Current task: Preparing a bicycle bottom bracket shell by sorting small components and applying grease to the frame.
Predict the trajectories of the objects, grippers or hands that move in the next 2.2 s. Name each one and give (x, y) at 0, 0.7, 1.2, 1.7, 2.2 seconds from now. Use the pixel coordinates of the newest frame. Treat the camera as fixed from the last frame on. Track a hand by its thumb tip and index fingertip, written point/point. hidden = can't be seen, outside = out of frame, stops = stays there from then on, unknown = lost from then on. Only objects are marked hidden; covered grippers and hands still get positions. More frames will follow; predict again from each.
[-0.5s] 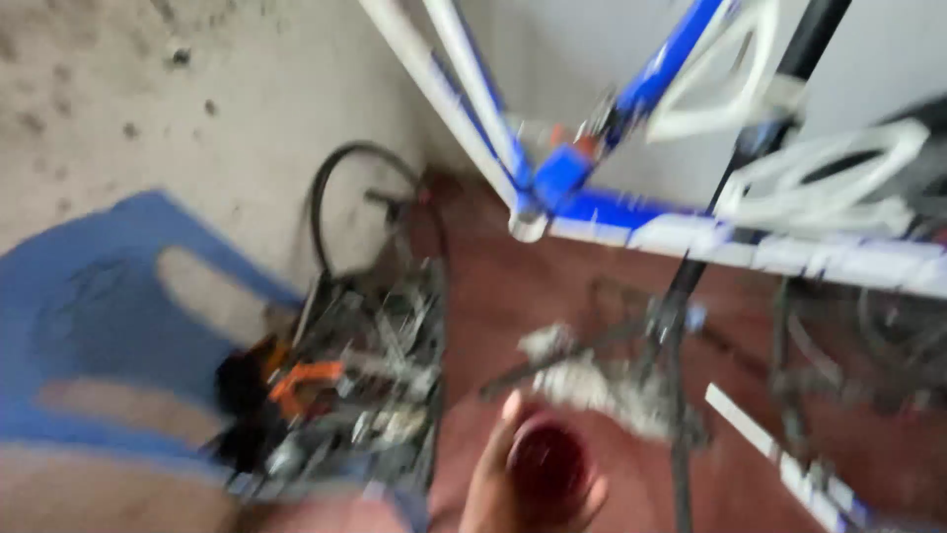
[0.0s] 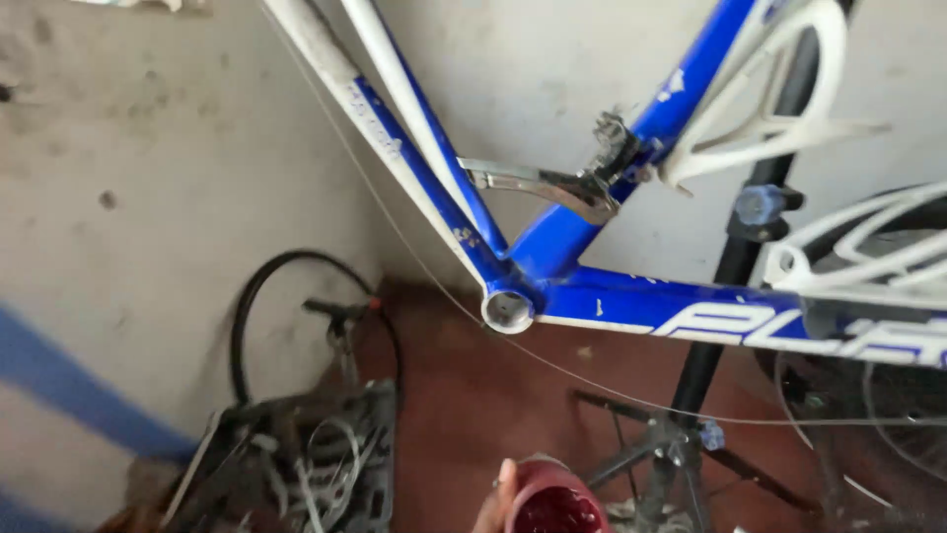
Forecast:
jar of red grease: (556, 506) hidden hidden outside outside
black bicycle repair stand: (731, 278) (723, 240) (743, 263) (782, 295) outside
blue and white bicycle frame: (629, 303) (626, 256) (655, 299) (730, 341) outside
right hand: (726, 487)/(722, 481) (668, 314)/(684, 324) (682, 339)/(692, 350) (694, 392)/(716, 387) outside

